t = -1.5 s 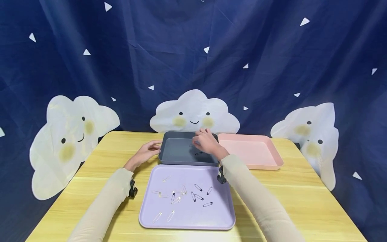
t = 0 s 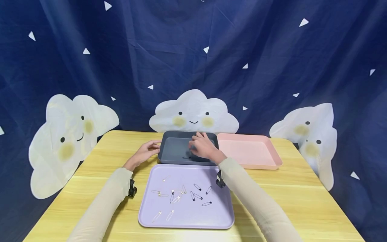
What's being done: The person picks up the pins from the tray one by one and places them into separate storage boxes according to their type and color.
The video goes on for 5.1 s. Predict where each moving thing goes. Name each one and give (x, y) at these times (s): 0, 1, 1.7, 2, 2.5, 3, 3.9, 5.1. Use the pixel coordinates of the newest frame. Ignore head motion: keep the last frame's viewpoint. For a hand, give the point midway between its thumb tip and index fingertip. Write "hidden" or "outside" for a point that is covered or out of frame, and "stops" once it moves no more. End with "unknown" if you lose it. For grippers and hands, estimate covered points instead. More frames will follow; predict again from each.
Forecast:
right hand: (189, 151) (197, 161) (200, 184) (200, 191) stops

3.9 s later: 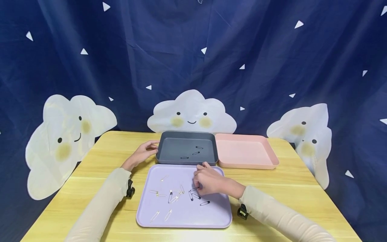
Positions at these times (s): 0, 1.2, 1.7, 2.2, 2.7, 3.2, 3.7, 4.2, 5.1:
black safety pin: (197, 188) (197, 188) (199, 183) (201, 167) (198, 148) (195, 140) (193, 140) (191, 144) (188, 151)
right hand: (198, 191) (199, 191) (199, 185) (199, 167) (199, 148) (196, 141) (194, 140) (192, 144) (189, 148)

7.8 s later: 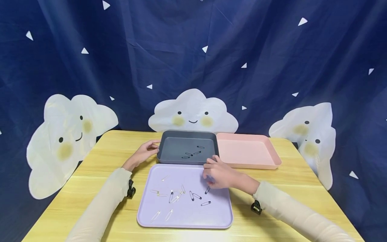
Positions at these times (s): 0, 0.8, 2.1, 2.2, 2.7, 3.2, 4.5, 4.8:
black safety pin: (207, 190) (207, 190) (207, 190) (207, 190) (207, 190) (207, 189) (204, 150) (201, 145)
right hand: (206, 183) (209, 189) (210, 191) (211, 192) (211, 191) (210, 191) (206, 152) (202, 146)

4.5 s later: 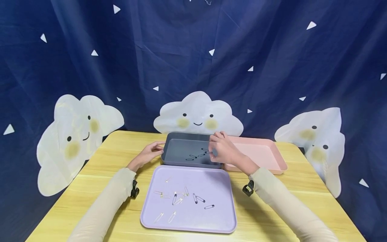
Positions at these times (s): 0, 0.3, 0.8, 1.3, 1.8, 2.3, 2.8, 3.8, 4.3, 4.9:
black safety pin: (209, 153) (205, 147) (201, 141) (200, 142) (198, 144) (197, 147) (197, 148) (190, 148) stops
right hand: (210, 154) (207, 148) (204, 143) (201, 144) (199, 146) (200, 149) (199, 149) (203, 150) (202, 158) (201, 188)

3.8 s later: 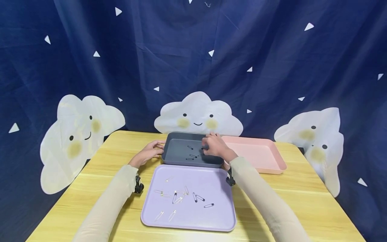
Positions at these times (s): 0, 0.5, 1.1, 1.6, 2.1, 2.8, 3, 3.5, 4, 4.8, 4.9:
right hand: (203, 150) (202, 157) (201, 186) (201, 201) (202, 199) (202, 198) (202, 198) (202, 197) (203, 198) (204, 195) (204, 194)

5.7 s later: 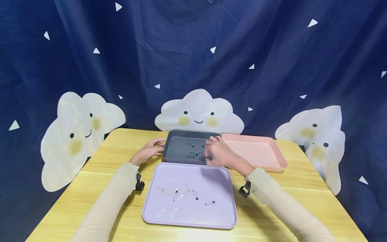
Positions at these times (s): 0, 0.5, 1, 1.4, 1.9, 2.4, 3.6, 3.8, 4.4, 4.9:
black safety pin: (207, 158) (205, 146) (203, 143) (202, 143) (202, 146) (201, 147) stops
right hand: (207, 159) (205, 147) (205, 144) (204, 145) (204, 147) (203, 148) (201, 152) (199, 157) (196, 184) (195, 196)

